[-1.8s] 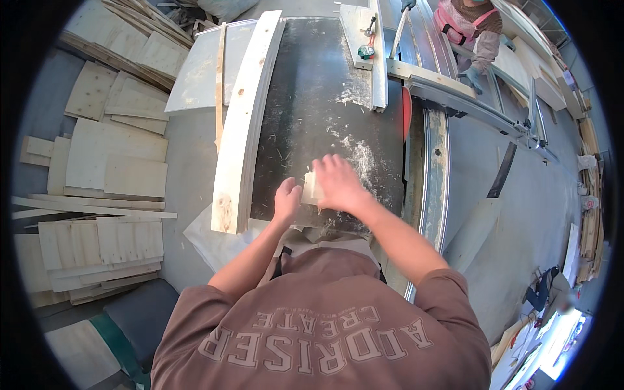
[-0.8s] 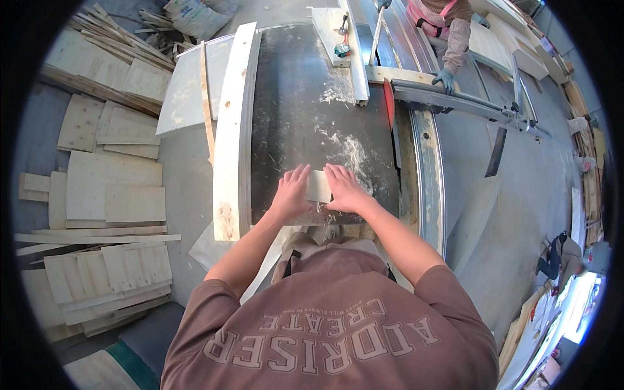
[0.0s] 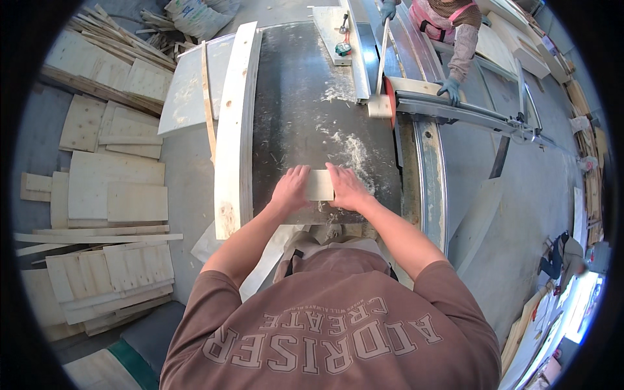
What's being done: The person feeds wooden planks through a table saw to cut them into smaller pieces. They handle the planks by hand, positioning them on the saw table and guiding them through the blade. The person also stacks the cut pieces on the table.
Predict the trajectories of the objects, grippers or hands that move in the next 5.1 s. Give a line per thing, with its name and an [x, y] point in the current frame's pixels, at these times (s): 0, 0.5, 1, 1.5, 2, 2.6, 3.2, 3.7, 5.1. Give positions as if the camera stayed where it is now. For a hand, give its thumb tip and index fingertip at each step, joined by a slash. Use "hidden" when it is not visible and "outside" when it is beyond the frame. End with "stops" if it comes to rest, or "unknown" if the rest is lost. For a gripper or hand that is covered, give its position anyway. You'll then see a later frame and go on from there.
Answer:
stack of square wooden blocks: [319, 185] [315, 185] [316, 187] [318, 189] [307, 189] [316, 186] [314, 179] [313, 179] [316, 188]
square wooden block with knots: [379, 106] [379, 106] [383, 115] [340, 120] [293, 159] [312, 183] hidden hidden [318, 182]
left hand: [307, 205]/[308, 169] [314, 187]/[315, 180] [315, 195]/[313, 186] [318, 197]/[313, 187] [307, 185]/[312, 177] [303, 177]/[301, 172] [307, 166]/[305, 172] [306, 167]/[304, 174] [308, 203]/[313, 169]
right hand: [333, 203]/[329, 163] [329, 176]/[325, 176] [370, 144]/[370, 127] [357, 159]/[354, 130] [313, 203]/[306, 159] [321, 177]/[341, 159] [318, 165]/[326, 168] [317, 167]/[324, 171] [327, 201]/[324, 171]

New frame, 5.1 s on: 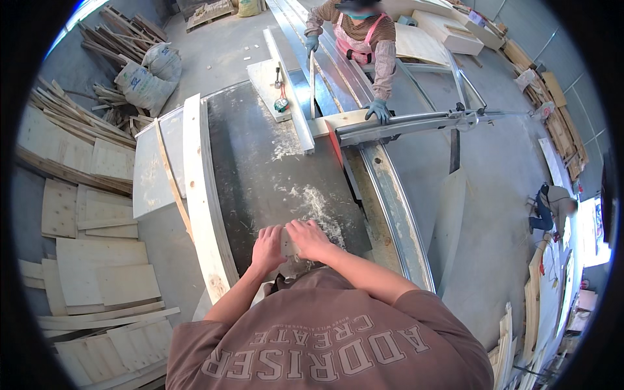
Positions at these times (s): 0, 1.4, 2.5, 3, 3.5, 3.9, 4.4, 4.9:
plain square wooden block: [318, 127] [323, 169] [275, 243] [274, 246] [277, 245] stops
left hand: [284, 257]/[281, 227] [290, 258]/[270, 234] [290, 251]/[268, 230] [282, 258]/[278, 227] stops
right hand: [301, 252]/[291, 228] [328, 182]/[322, 165] [292, 254]/[301, 223] [305, 246]/[293, 226] [304, 250]/[293, 225] stops

